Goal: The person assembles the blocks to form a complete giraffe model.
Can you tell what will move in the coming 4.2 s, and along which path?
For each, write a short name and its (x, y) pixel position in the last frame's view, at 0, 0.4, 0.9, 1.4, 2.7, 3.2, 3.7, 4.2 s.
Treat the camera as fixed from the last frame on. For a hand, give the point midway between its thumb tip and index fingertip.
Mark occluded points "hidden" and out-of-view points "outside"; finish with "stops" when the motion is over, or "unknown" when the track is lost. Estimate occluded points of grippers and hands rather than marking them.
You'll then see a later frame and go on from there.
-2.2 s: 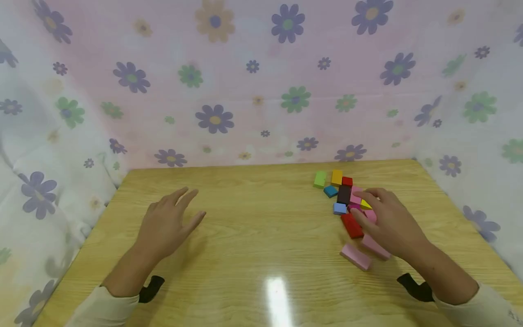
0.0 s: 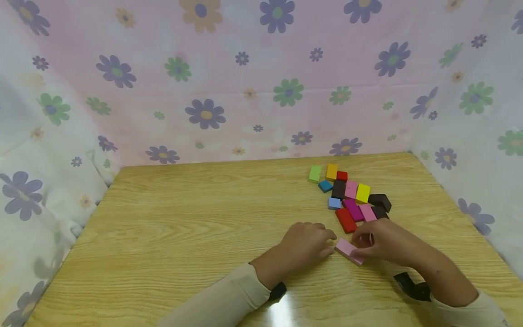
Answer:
light pink flat block: (350, 252) (350, 249) (337, 249) (308, 247) (243, 237) stops
light pink flat block: hidden hidden hidden (369, 239) (368, 239) (362, 241) (291, 245) (255, 246)
left hand: (340, 248) (349, 249) (335, 250) (305, 248) (239, 244) (242, 237) stops
right hand: (356, 253) (357, 259) (351, 253) (360, 237) (367, 240) (360, 241) (294, 249) (261, 249)

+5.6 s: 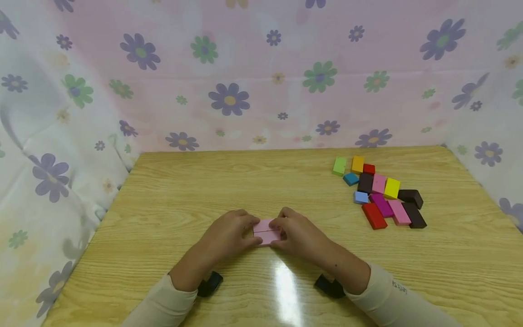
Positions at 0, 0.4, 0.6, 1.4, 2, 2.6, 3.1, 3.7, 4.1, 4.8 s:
light pink flat block: (265, 225) (266, 224) (266, 223) (265, 219) (264, 224) (265, 229) (265, 230) (264, 232) (265, 235) (266, 236)
light pink flat block: (266, 238) (267, 237) (266, 235) (265, 231) (263, 238) (263, 242) (264, 243) (263, 246) stops
red flat block: (374, 215) (374, 215) (374, 215) (373, 216) (371, 215) (368, 216) (326, 221) (291, 234) (288, 236) (289, 238)
left hand: (266, 232) (267, 237) (266, 235) (265, 229) (263, 236) (263, 241) (264, 242) (263, 245) (263, 249) (263, 250)
right hand: (275, 239) (276, 239) (298, 228) (376, 211) (369, 220) (368, 220) (330, 225) (296, 236) (292, 239) (293, 240)

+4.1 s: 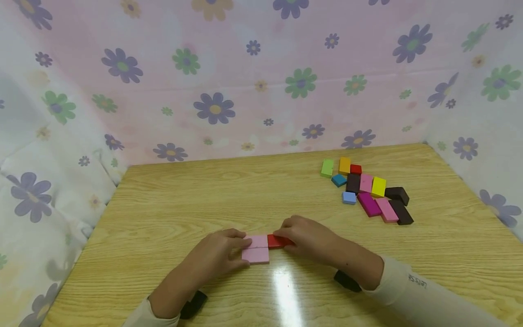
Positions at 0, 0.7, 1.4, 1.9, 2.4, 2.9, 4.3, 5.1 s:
magenta flat block: (369, 204) (369, 204) (369, 204) (368, 203) (368, 204) (367, 204) (338, 204) (293, 246)
right hand: (284, 243) (285, 244) (340, 213) (370, 206) (369, 207) (369, 207) (344, 209) (303, 252)

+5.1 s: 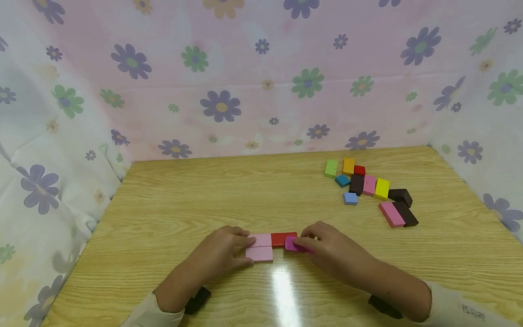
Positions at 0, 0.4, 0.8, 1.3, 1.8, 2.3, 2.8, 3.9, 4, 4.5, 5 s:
magenta flat block: (297, 244) (283, 258) (282, 257) (281, 253) (281, 253) (286, 253) stops
bright pink flat block: (391, 214) (391, 214) (391, 214) (391, 214) (391, 214) (391, 214) (391, 214) (386, 216) (383, 217) (343, 235) (312, 272)
right hand: (306, 251) (292, 262) (291, 259) (291, 257) (291, 258) (324, 222) (378, 211) (389, 219) (385, 221) (344, 237) (311, 275)

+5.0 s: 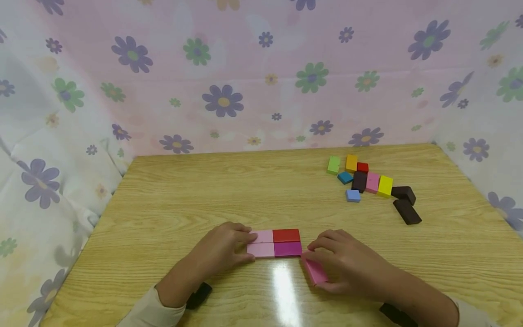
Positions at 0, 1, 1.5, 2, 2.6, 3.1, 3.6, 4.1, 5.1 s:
bright pink flat block: (315, 269) (303, 277) (304, 277) (306, 278) (301, 275) stops
dark brown flat block: (407, 212) (407, 212) (407, 212) (407, 212) (407, 212) (408, 212) (408, 212) (396, 217) (266, 273)
right hand: (313, 272) (303, 281) (304, 281) (304, 280) (323, 246) (389, 215) (408, 213) (395, 218) (273, 281)

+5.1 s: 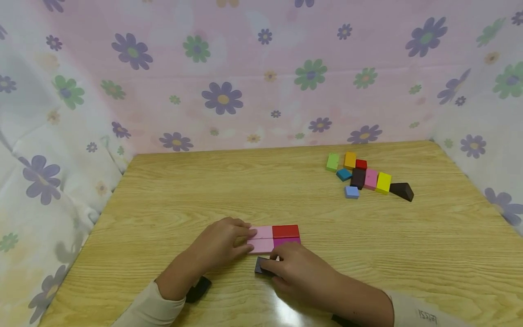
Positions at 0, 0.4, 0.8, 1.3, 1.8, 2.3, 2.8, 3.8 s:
dark brown flat block: (266, 267) (260, 275) (257, 271) stops
right hand: (272, 276) (263, 281) (266, 289) (260, 277) (258, 279) (258, 280) (293, 250) (368, 184)

